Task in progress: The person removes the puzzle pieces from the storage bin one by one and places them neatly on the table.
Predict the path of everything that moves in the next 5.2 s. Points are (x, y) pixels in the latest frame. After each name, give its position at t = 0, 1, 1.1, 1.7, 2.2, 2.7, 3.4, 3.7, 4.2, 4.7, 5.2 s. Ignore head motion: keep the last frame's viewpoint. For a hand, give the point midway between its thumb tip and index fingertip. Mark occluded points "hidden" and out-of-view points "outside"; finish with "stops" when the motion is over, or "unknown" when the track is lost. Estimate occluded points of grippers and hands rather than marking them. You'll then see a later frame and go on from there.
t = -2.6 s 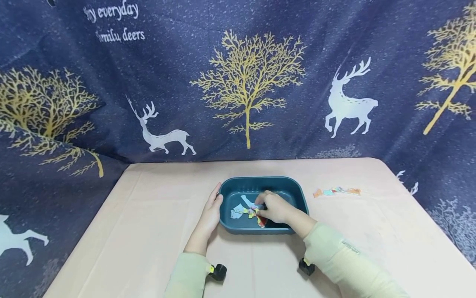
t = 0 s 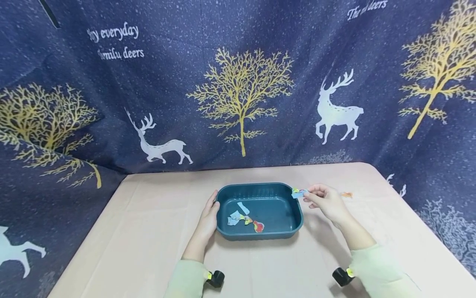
small blue and yellow puzzle piece: (298, 194) (331, 193) (336, 192) (358, 188) (359, 193) (357, 194) stops
right hand: (306, 193) (341, 193) (345, 193) (366, 189) (368, 193) (365, 195) (367, 195) (366, 193) (350, 186) (330, 184) (309, 186)

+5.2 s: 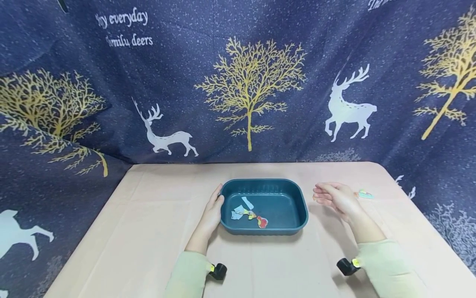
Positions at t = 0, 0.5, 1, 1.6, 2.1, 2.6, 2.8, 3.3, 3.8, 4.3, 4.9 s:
long blue and yellow puzzle piece: (245, 212) (245, 212) (245, 212) (245, 212) (245, 212) (245, 212) (245, 212) (244, 210) (252, 196) (261, 188) (284, 184)
right hand: (316, 185) (297, 182) (277, 184) (256, 192) (250, 203) (248, 215) (248, 216) (250, 212) (250, 192) (262, 185) (288, 179)

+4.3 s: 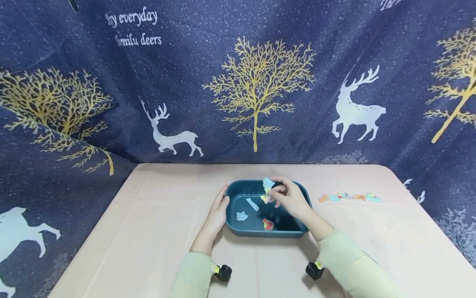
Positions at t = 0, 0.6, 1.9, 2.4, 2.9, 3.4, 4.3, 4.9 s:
long blue and yellow puzzle piece: (267, 190) (290, 186) (328, 195) (330, 199) (328, 204) stops
right hand: (268, 186) (295, 181) (336, 192) (338, 197) (339, 201) (339, 200) (344, 198) (332, 192)

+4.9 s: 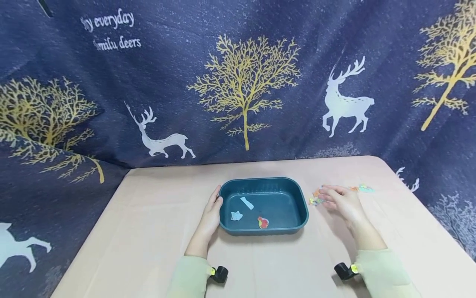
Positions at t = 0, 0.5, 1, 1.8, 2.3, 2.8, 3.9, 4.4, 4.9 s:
red puzzle piece: (263, 223) (263, 223) (263, 223) (263, 223) (263, 223) (262, 222) (263, 221) (263, 213) (267, 202)
right hand: (324, 187) (304, 182) (283, 185) (262, 199) (260, 212) (259, 220) (263, 218) (263, 209) (267, 198)

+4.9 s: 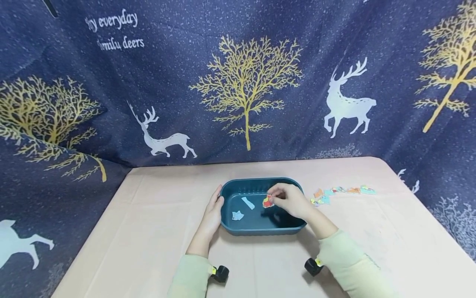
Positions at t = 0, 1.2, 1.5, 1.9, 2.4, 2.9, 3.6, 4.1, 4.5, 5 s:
red puzzle piece: (268, 202) (300, 192) (306, 191) (315, 190) (324, 189) (335, 189) (337, 196) stops
right hand: (268, 198) (303, 188) (310, 188) (319, 186) (329, 186) (340, 186) (343, 194) stops

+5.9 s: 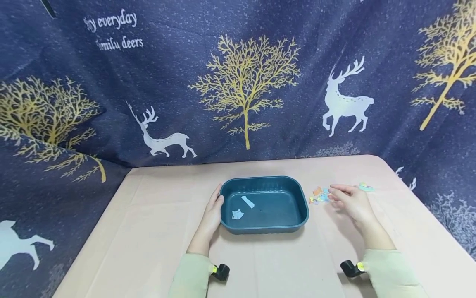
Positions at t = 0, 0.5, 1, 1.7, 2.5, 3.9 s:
right hand: (331, 187) (308, 183) (281, 184) (252, 192) (243, 202) (251, 199)

